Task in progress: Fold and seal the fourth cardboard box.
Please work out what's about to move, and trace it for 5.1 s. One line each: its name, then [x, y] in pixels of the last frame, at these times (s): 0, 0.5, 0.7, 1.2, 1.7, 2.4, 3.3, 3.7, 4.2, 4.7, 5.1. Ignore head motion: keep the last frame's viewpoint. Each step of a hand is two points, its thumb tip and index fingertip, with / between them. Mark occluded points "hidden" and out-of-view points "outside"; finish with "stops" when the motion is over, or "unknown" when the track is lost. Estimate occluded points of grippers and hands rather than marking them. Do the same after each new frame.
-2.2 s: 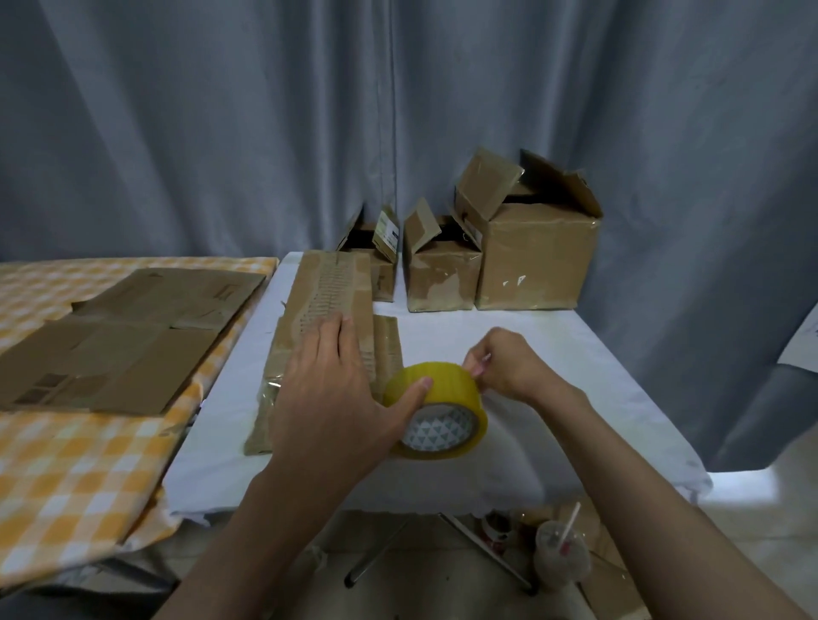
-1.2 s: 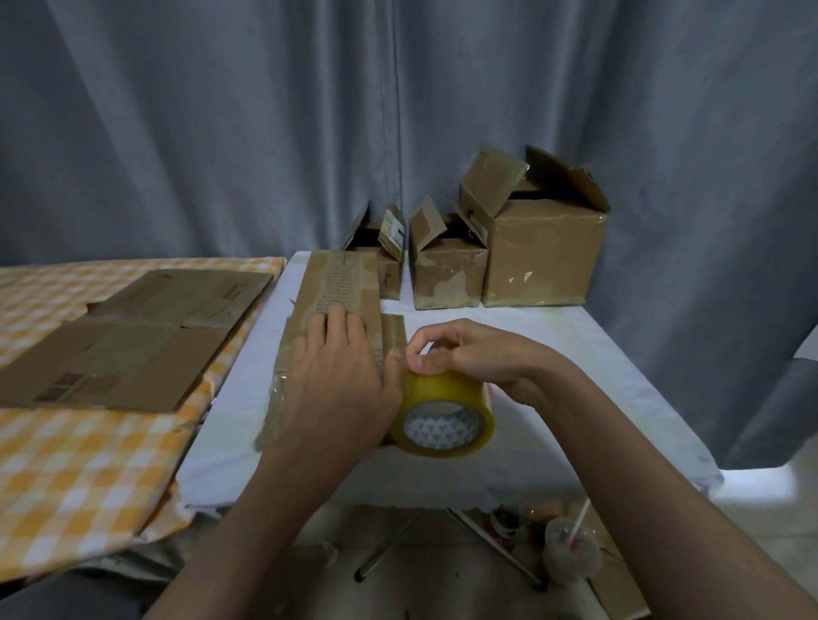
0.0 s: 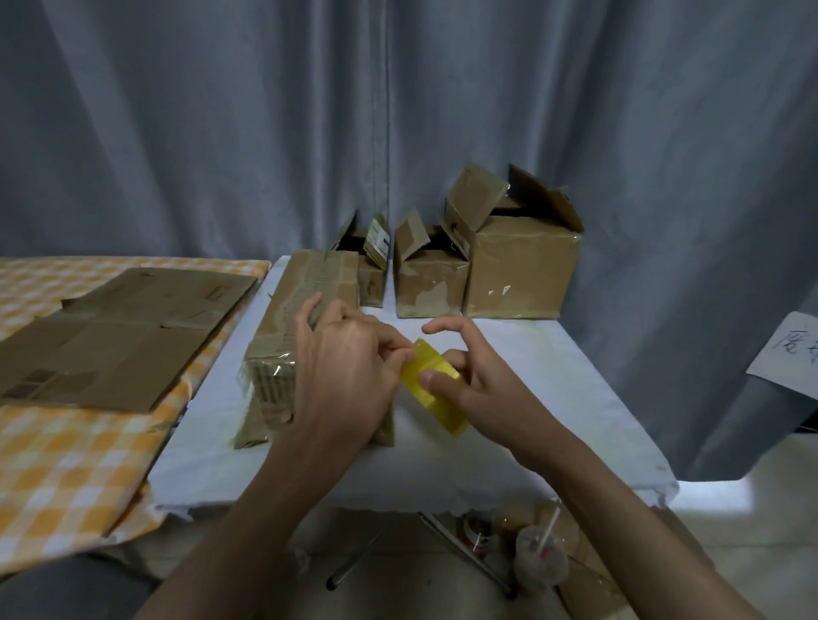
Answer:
long narrow cardboard box: [304, 339] [304, 339] [304, 339] [313, 347] [319, 353] [322, 359] [325, 356] [323, 351] [323, 351] [326, 350] [334, 355]
yellow packing tape roll: [435, 385] [437, 385] [456, 359] [515, 373] [509, 379] stops
left hand: [414, 346]/[412, 342] [420, 334]/[415, 326] [419, 335]/[391, 285] [291, 327]/[283, 308] [283, 342]/[278, 337] [312, 390]/[299, 361] [313, 384]/[304, 367] [363, 372]/[376, 326] [368, 376]/[370, 331] [383, 357]/[399, 333] [278, 264]/[274, 246]
right hand: [421, 367]/[421, 331] [429, 364]/[434, 348] [454, 348]/[458, 330] [480, 381]/[489, 361] [357, 331]/[368, 335] [360, 386]/[371, 362] [381, 379]/[370, 355] [378, 377]/[376, 356] [377, 374]/[388, 365] [401, 323]/[390, 324] [407, 328]/[391, 352]

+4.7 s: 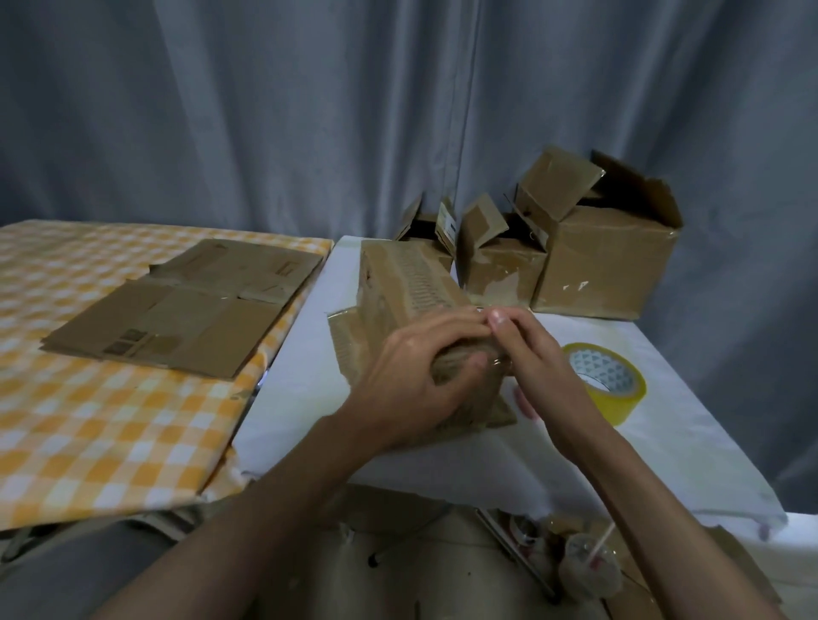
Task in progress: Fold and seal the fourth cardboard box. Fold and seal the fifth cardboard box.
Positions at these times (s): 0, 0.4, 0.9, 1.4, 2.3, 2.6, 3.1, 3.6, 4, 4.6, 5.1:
long narrow cardboard box: [417, 335] [416, 341] [396, 349] [411, 317] [411, 326] [406, 325] [403, 337] [401, 357] [389, 354] [334, 301] [352, 245]
left hand: [481, 348]/[496, 323] [363, 242]/[356, 225] [323, 244]/[317, 269] [303, 234]/[318, 275] [256, 278]/[275, 289] [298, 277]/[312, 279] [330, 315]/[332, 289] [388, 361]/[396, 288] [411, 394]/[386, 303] [342, 336]/[316, 248] [352, 267]/[339, 214]
right hand: [495, 313]/[479, 313] [499, 318]/[478, 343] [504, 284]/[504, 329] [529, 259]/[500, 301] [540, 324]/[526, 312] [555, 299]/[513, 300] [527, 287]/[523, 280] [438, 281]/[460, 266] [420, 283]/[434, 286] [378, 291]/[372, 263] [368, 248]/[378, 228]

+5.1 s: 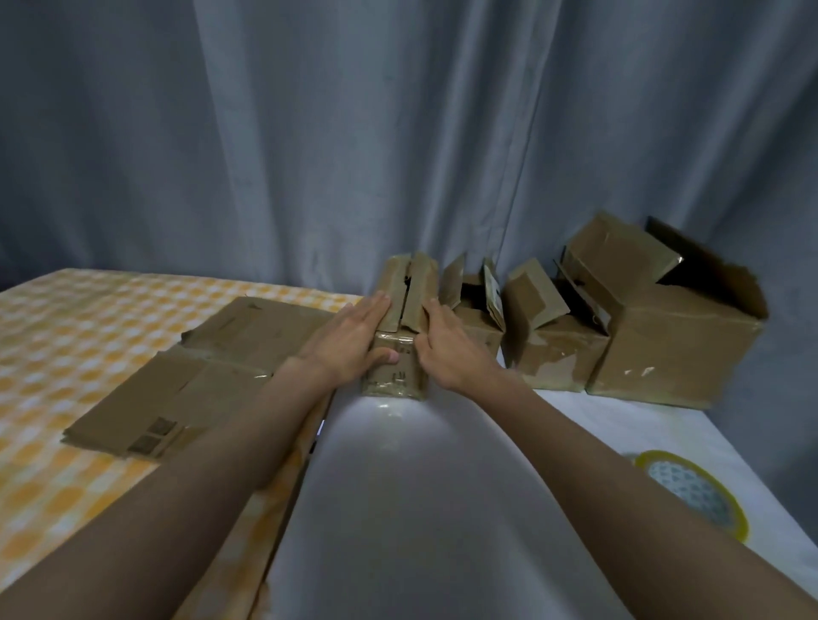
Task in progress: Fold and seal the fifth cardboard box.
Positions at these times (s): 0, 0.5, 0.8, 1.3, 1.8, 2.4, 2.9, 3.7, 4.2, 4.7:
long narrow cardboard box: [401, 330] [421, 313] [419, 318] [422, 303] stops
wide brown cardboard box: [211, 373] [211, 373] [211, 373] [240, 384] [230, 375] [236, 347] [243, 353] [478, 465] [449, 466] [516, 472]
left hand: [399, 351]/[385, 289] [419, 331]/[402, 274] [363, 321]/[347, 279] [231, 398]/[222, 384] [306, 410]/[264, 388] [165, 292]/[166, 319] outside/[47, 225] [428, 396]/[372, 328] [411, 329]/[390, 338] [425, 330]/[411, 351]
right hand: [418, 332]/[427, 306] [440, 319]/[445, 287] [456, 311]/[456, 293] [328, 402]/[320, 405] [332, 401]/[322, 382] [277, 353]/[277, 358] [397, 380]/[444, 388] [578, 340]/[592, 353] [558, 365]/[620, 339] [640, 350]/[655, 376]

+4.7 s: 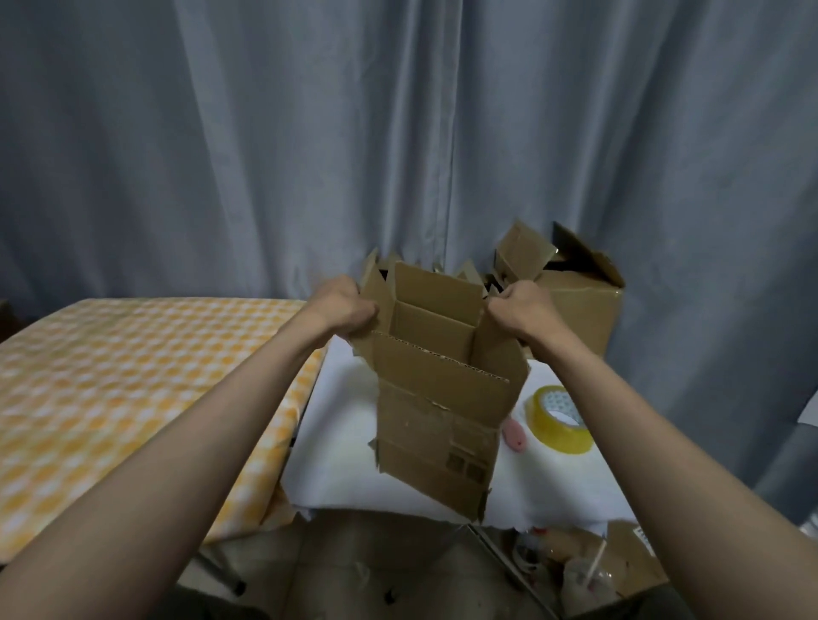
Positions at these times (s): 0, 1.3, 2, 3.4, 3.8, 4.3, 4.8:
wide brown cardboard box: [437, 390] [413, 403] [413, 407] [406, 408] [411, 410] stops
left hand: [371, 304]/[363, 317] [340, 357]/[345, 367] [377, 389]/[347, 330] [357, 320]/[351, 301] [414, 388]/[402, 351] [427, 435]/[423, 366] [435, 428]/[425, 364]
right hand: [500, 303]/[502, 315] [484, 329]/[480, 335] [482, 359]/[465, 315] [425, 366]/[428, 346] [425, 367]/[427, 343] [463, 353]/[447, 331] [578, 438]/[563, 428]

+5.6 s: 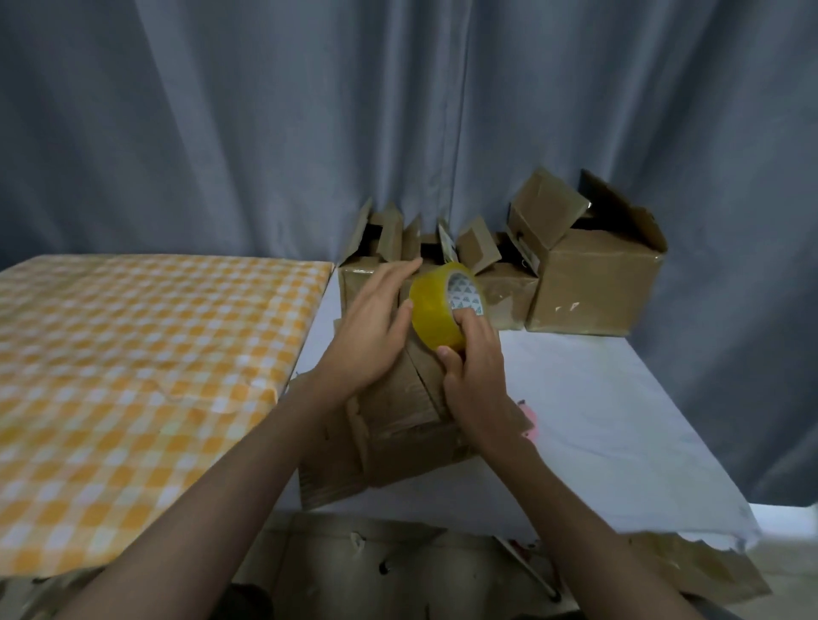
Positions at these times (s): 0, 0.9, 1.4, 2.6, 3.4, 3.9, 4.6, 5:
yellow packing tape roll: [447, 307] [431, 305] [439, 291] [409, 318] [434, 337] [426, 332] stops
wide brown cardboard box: [403, 403] [403, 403] [403, 403] [403, 403] [403, 403] [403, 403] [393, 417] [401, 423]
left hand: [409, 297]/[418, 258] [398, 265]/[414, 259] [394, 235]/[397, 214] [361, 285]/[373, 284] [348, 319]/[342, 313] [354, 336]/[354, 338] [379, 349]/[369, 315] [399, 371]/[393, 325]
right hand: [446, 338]/[447, 316] [432, 346]/[428, 317] [436, 305]/[445, 299] [412, 341]/[435, 328] [450, 344]/[454, 302] [437, 345]/[456, 306] [432, 353]/[451, 327] [440, 346]/[452, 323]

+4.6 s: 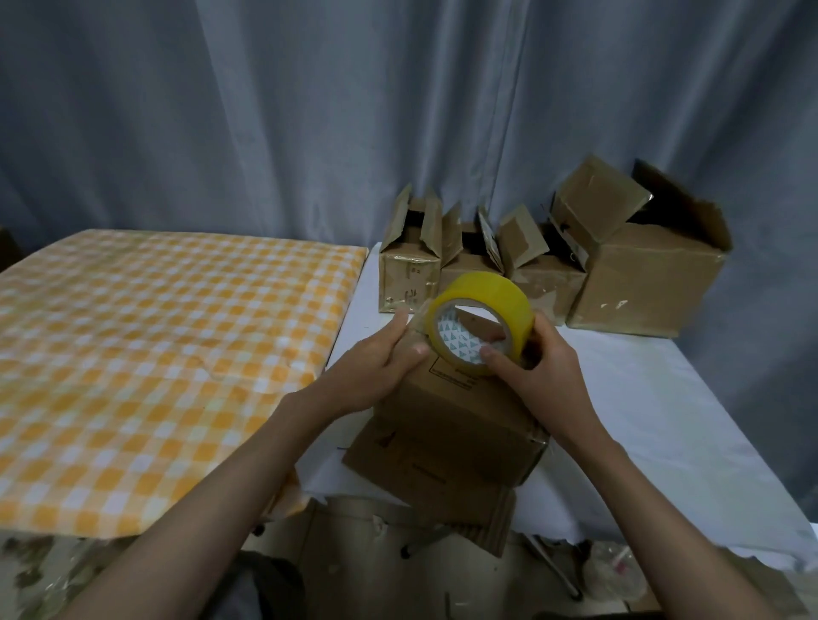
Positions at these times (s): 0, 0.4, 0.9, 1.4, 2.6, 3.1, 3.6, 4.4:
yellow packing tape roll: [478, 323] [477, 323] [549, 354] [513, 336] [560, 365] [528, 380] [540, 389] [531, 409]
wide brown cardboard box: [454, 412] [465, 418] [482, 419] [478, 417] [456, 409] [441, 400] [455, 404] [473, 413]
left hand: [425, 339]/[413, 303] [446, 362]/[438, 315] [444, 366]/[440, 311] [470, 402]/[431, 322] [458, 392]/[416, 320] [493, 364]/[465, 312] [502, 396]/[467, 316] [505, 366]/[467, 313]
right hand: [482, 346]/[501, 320] [491, 339]/[504, 316] [562, 362]/[570, 338] [534, 359]/[532, 335] [587, 366]/[573, 345] [547, 382]/[553, 369] [563, 390]/[564, 373] [570, 417]/[569, 432]

